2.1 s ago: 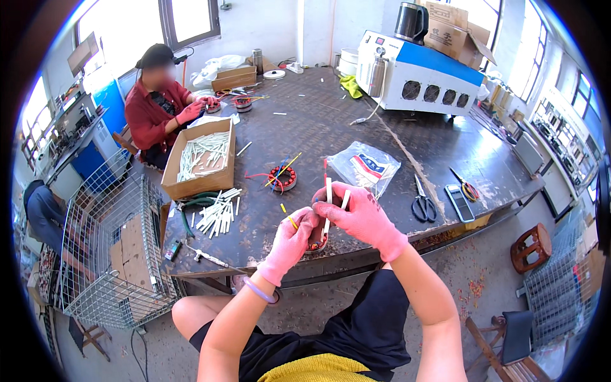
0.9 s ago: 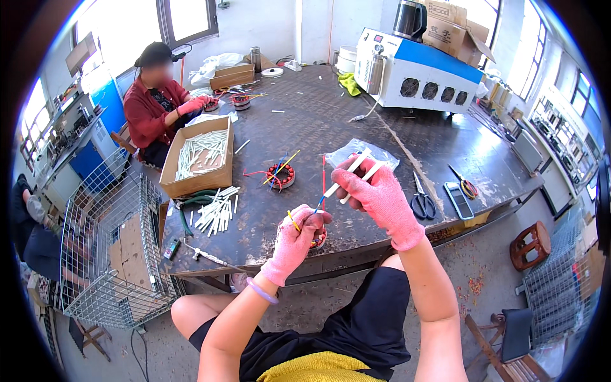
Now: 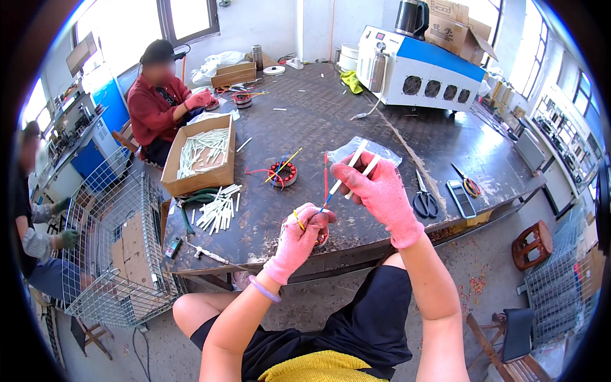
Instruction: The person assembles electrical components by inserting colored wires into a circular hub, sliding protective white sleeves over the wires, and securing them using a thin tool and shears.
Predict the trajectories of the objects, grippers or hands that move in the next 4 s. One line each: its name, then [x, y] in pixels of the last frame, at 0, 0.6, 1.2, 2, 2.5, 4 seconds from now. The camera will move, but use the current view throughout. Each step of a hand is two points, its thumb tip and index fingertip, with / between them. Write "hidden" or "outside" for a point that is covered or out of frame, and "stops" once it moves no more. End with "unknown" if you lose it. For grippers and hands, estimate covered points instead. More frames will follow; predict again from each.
long white sleeve: [347, 168] [335, 183] [317, 202] [322, 224] [325, 224] hidden
long white sleeve: [363, 176] [353, 189] [332, 210] [327, 230] [328, 231] [320, 193]
left hand: [317, 216]/[321, 227] [321, 217]/[328, 219] [318, 226]/[320, 219] [332, 201]/[339, 202] [326, 200]/[331, 199] [327, 227]/[324, 211]
right hand: [334, 168]/[339, 178] [324, 191]/[327, 189] [314, 216]/[323, 209] [320, 234]/[324, 228] [323, 233]/[326, 225] [319, 201]/[325, 197]

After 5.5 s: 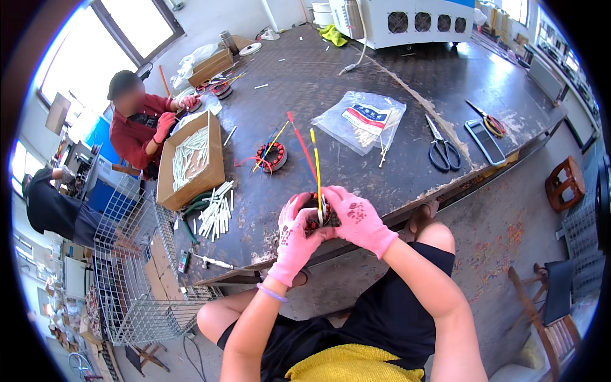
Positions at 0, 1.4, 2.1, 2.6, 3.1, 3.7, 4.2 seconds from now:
red-wound stator ring with colored wires: [319, 214] [312, 211] [331, 209] [316, 209] stops
short white sleeve: hidden hidden hidden hidden [297, 258] [335, 261] [336, 251]
left hand: [326, 231]/[315, 211] [294, 200]/[299, 188] [318, 192]/[324, 185] [240, 191]/[232, 184] [285, 243]/[291, 230] [320, 262]/[319, 250] [267, 201]/[266, 192]
right hand: [326, 233]/[326, 192] [321, 225]/[320, 209] [329, 217]/[330, 208] [329, 260]/[326, 245] [319, 270]/[316, 264] [338, 271]/[336, 271] [339, 259]/[338, 263]

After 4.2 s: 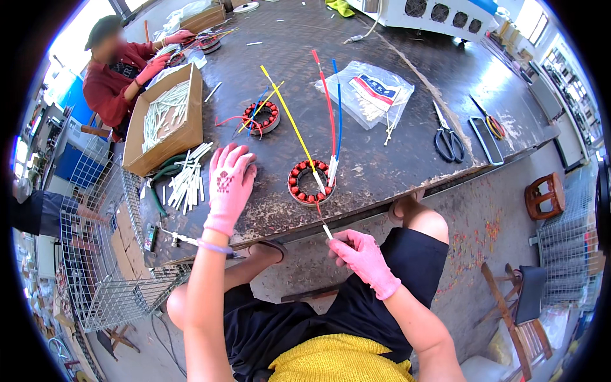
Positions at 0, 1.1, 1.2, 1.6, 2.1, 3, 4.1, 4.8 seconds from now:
red-wound stator ring with colored wires: [311, 182] [308, 181] [309, 181] [303, 183] [298, 190] [301, 191] [301, 191] [297, 188]
long white sleeve: [334, 171] [332, 173] [332, 174] [323, 181] [311, 193] [314, 197] [311, 202] [300, 196]
long white sleeve: [319, 181] [316, 182] [315, 183] [306, 185] [296, 193] [297, 194] [301, 200] [293, 196]
short white sleeve: [328, 232] [315, 205] [316, 202] [314, 197] [301, 181] hidden hidden hidden
left hand: [251, 168]/[251, 158] [308, 208]/[311, 191] [309, 203]/[308, 190] [303, 200]/[273, 165] [291, 204]/[283, 166] [300, 218]/[289, 199] [299, 220]/[294, 205] [310, 239]/[313, 232]
right hand: [332, 242]/[329, 245] [316, 211]/[318, 219] [318, 212]/[324, 211] [312, 206]/[315, 168] [298, 217]/[311, 185] [301, 197]/[300, 192] [326, 205]/[312, 194] [312, 202]/[309, 190]

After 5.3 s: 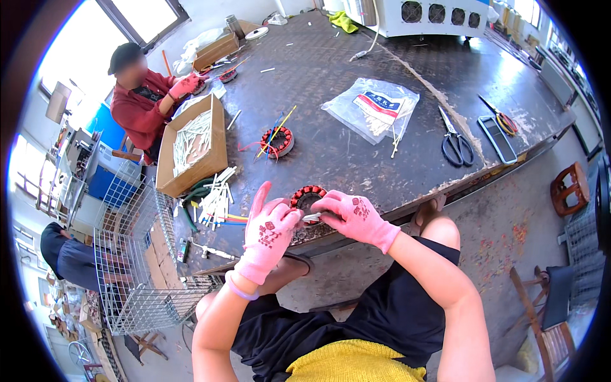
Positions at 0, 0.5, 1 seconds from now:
right hand: [322, 220]/[316, 208] [320, 227]/[319, 219] [395, 154]/[395, 151]

